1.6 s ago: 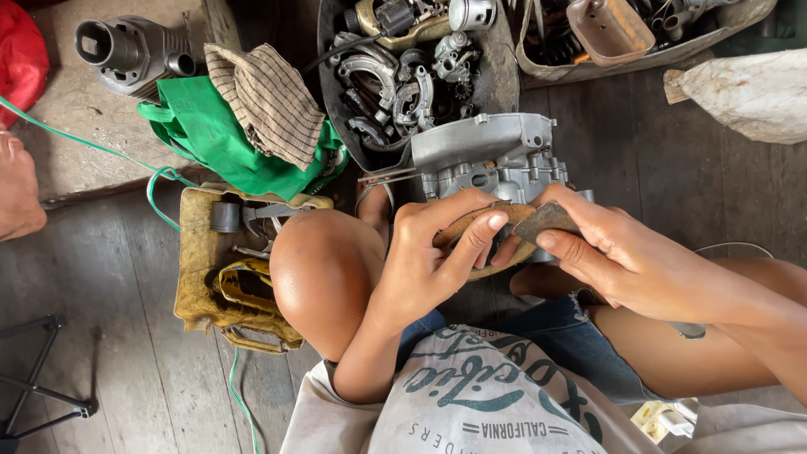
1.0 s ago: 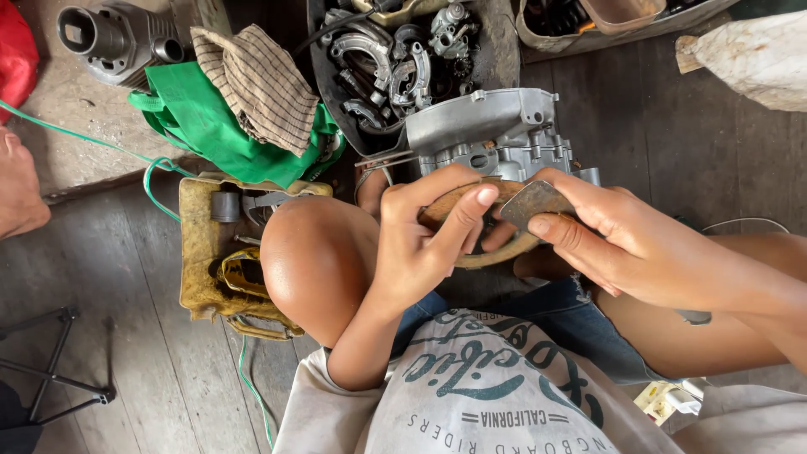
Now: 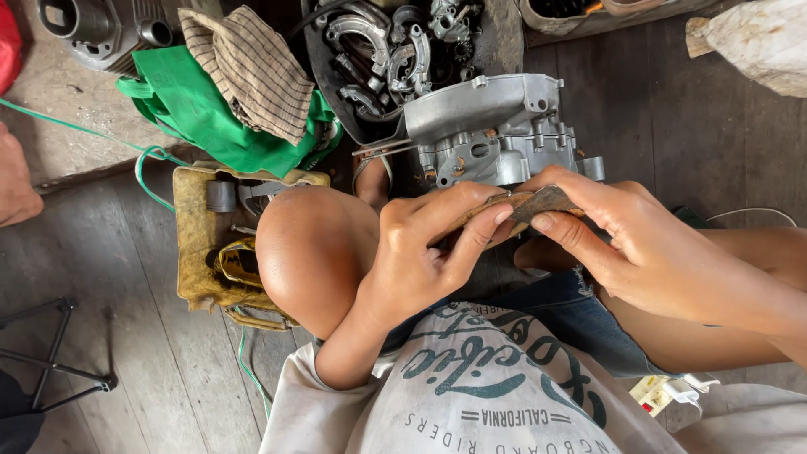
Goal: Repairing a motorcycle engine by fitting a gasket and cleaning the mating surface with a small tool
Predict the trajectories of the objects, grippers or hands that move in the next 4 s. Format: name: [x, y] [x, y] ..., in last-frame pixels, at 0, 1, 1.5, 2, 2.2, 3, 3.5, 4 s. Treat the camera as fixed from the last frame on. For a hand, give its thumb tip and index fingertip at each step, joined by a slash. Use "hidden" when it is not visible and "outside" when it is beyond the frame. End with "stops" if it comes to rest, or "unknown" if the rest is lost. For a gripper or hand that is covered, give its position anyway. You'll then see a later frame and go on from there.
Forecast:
tan ring-shaped friction plate: [494, 212] [487, 222] [513, 248] [494, 256] [491, 259] [494, 281] [472, 334] [491, 401]
metal scraper with long silver handle: [545, 204] hidden hidden hidden hidden hidden [751, 380] [565, 373]
left hand: [501, 210]/[504, 208] [478, 186]/[478, 209] [492, 210]/[493, 231] [463, 221]/[479, 234] [458, 221]/[475, 235] [458, 246]/[477, 253] [440, 302]/[448, 315] [478, 375]/[486, 377]
right hand: [538, 222]/[521, 225] [300, 170]/[344, 172] unknown

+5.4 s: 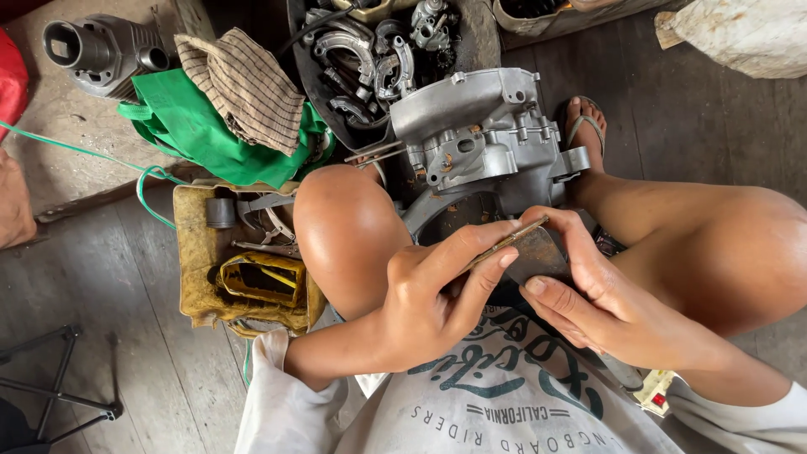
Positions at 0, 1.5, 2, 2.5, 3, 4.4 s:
tan ring-shaped friction plate: [502, 248] [477, 203] [455, 211] [478, 192] [450, 173] [463, 166]
metal scraper with long silver handle: [540, 259] [518, 226] [533, 208] [584, 203] [537, 197] [517, 187]
left hand: [503, 257]/[508, 227] [480, 204]/[500, 194] [457, 191]/[473, 197] [464, 168]/[473, 176] [435, 154]/[440, 148] [456, 144]/[454, 128]
right hand: [533, 282]/[513, 240] [516, 243]/[502, 218] [543, 236]/[538, 193] [585, 202]/[596, 184] [540, 202]/[539, 185] [525, 199]/[533, 174]

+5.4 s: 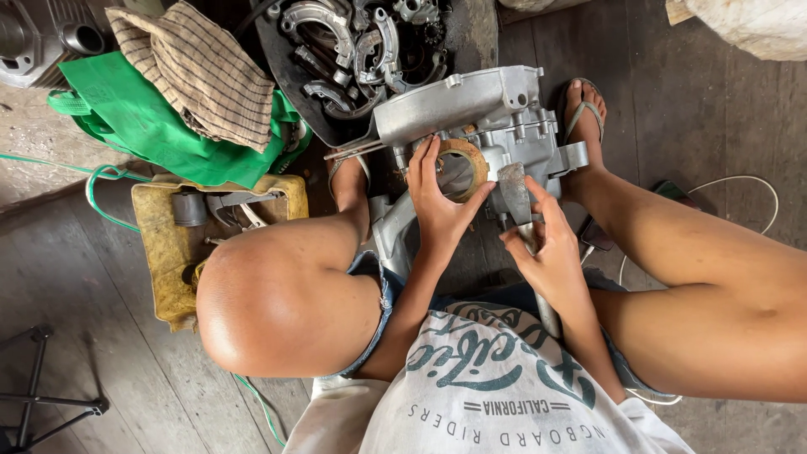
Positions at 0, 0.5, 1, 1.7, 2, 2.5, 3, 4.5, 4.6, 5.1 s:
metal scraper with long silver handle: [517, 204] [507, 205] [499, 189] [496, 172] [501, 172] [527, 168] [528, 161] [504, 195] [500, 196] [497, 198]
left hand: [492, 181]/[438, 137] [487, 185]/[440, 136] [488, 181]/[441, 137] [487, 180]/[444, 134] [483, 176]/[434, 137] [482, 198]/[437, 146] [492, 190]/[430, 154] [481, 190]/[439, 140] [482, 190]/[440, 141] [414, 176]/[386, 150]
right hand: [515, 232]/[530, 182] [516, 234]/[517, 187] [517, 216]/[504, 186] [514, 192]/[496, 164] [520, 197]/[501, 165] [544, 197]/[525, 151] [551, 196]/[530, 144] [524, 223]/[509, 188] [520, 221]/[506, 189] [510, 230]/[501, 192]

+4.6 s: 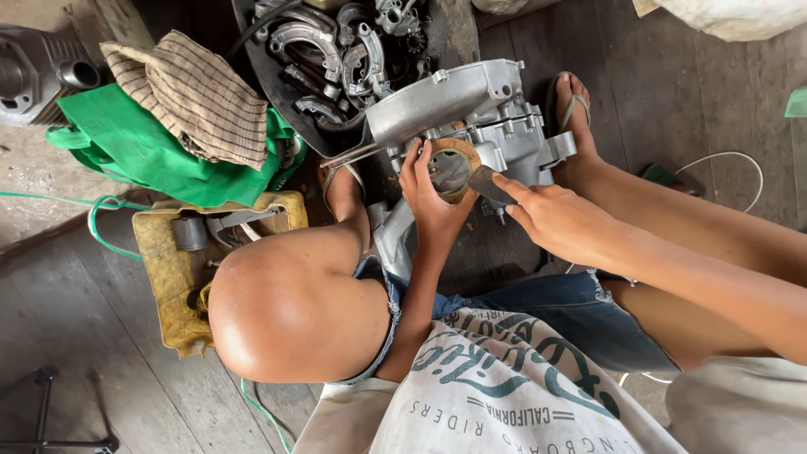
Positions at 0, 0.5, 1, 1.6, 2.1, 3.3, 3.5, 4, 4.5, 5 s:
metal scraper with long silver handle: [493, 187] [490, 189] [483, 197] [489, 186] [490, 181] [484, 173] [484, 172] [485, 175] [477, 162] [495, 178]
left hand: [475, 184]/[430, 140] [407, 178]/[378, 155] [420, 140]/[390, 148] [450, 137]/[384, 143] [450, 133]/[385, 141] [452, 136]/[394, 138] [454, 135]/[396, 138] [453, 136]/[397, 139] [451, 136]/[393, 139] [451, 137]/[390, 143]
right hand: [515, 208]/[498, 180] [506, 218]/[493, 183] [491, 227]/[488, 187] [494, 219]/[491, 180] [505, 206]/[500, 180] [502, 194]/[493, 169] [499, 196]/[492, 169] [501, 199]/[492, 170] [492, 184]/[482, 160] [513, 202]/[500, 174]

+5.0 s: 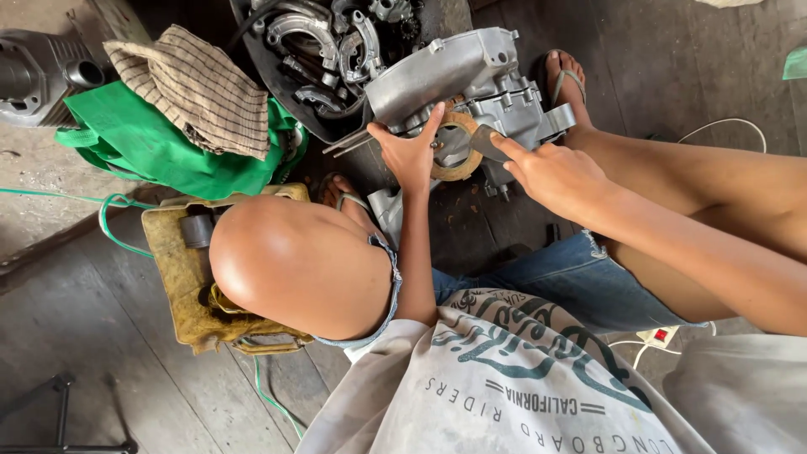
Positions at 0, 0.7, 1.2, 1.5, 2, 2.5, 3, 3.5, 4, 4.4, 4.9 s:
metal scraper with long silver handle: [493, 145] [490, 156] [485, 155] [484, 152] [486, 151] [483, 146] [481, 141] [481, 141] [478, 139] [474, 138] [473, 132]
right hand: [512, 167]/[498, 142] [506, 173]/[490, 148] [500, 174]/[489, 146] [497, 169]/[489, 136] [501, 168]/[492, 136] [496, 160]/[487, 129] [494, 156]/[484, 127] [495, 154]/[483, 124] [492, 155]/[483, 135] [488, 155]/[481, 134] [488, 148]/[478, 125]

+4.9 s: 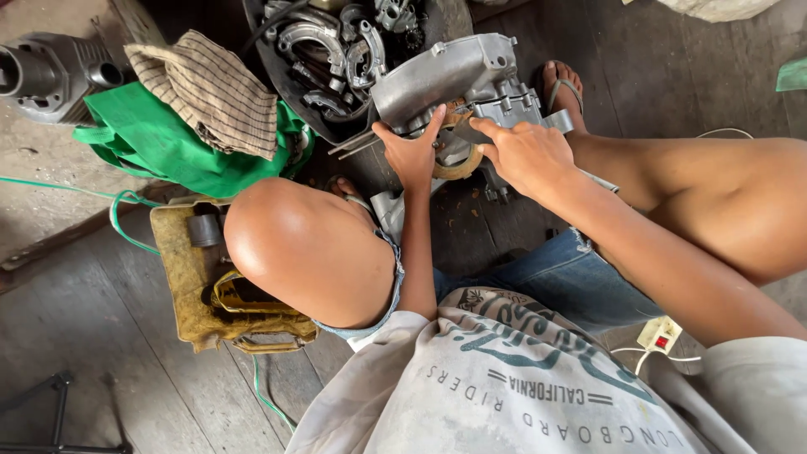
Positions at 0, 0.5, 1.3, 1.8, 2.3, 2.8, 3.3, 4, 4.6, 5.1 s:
metal scraper with long silver handle: [473, 132] [482, 148] [479, 143] [473, 137] [472, 132] [489, 146] [480, 147] [477, 148] [466, 135] [449, 130]
right hand: [487, 147]/[478, 126] [495, 165]/[486, 143] [487, 152]/[481, 126] [481, 146]/[476, 121] [481, 146]/[473, 117] [499, 165]/[490, 133] [493, 167]/[487, 134] [489, 163]/[486, 136] [476, 147]/[475, 123] [455, 133]/[455, 117]

